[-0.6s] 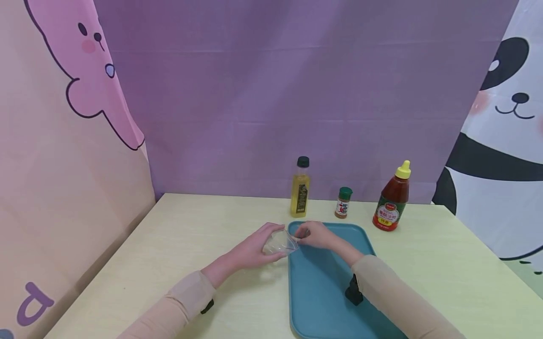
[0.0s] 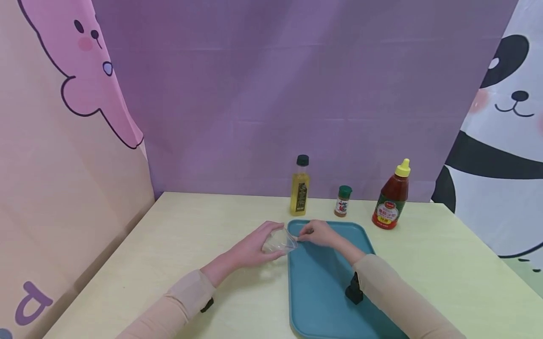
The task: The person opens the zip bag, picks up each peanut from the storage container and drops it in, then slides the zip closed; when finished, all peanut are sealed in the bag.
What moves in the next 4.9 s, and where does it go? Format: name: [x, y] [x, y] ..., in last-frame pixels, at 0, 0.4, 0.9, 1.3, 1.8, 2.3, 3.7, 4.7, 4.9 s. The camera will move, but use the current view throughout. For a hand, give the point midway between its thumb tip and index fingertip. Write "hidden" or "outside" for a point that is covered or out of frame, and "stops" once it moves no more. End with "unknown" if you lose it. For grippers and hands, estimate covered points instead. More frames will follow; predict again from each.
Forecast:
clear zip bag with peanuts: [277, 243] [278, 244] [278, 244] [278, 245] [277, 245] [276, 244] [267, 251] [292, 229] [297, 234]
left hand: [294, 235] [295, 235] [295, 236] [295, 237] [295, 237] [295, 236] [280, 221] [286, 210] [290, 211]
right hand: [307, 235] [310, 237] [314, 230] [311, 232] [300, 237] [299, 236] [296, 236] [317, 205] [320, 206]

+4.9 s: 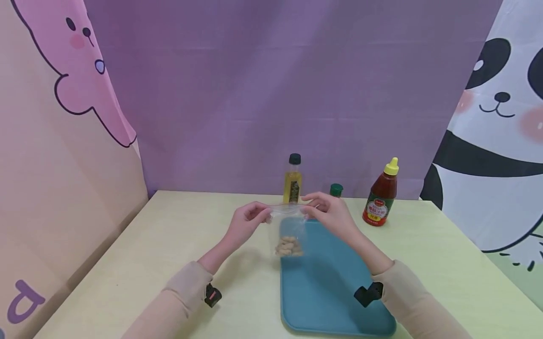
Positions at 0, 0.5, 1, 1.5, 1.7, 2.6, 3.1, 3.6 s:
left hand: [282, 209] [288, 212] [296, 211] [297, 212] [296, 213] [289, 209] [281, 210] unknown
right hand: [311, 203] [316, 206] [310, 211] [301, 215] [301, 215] [317, 215] [316, 213] unknown

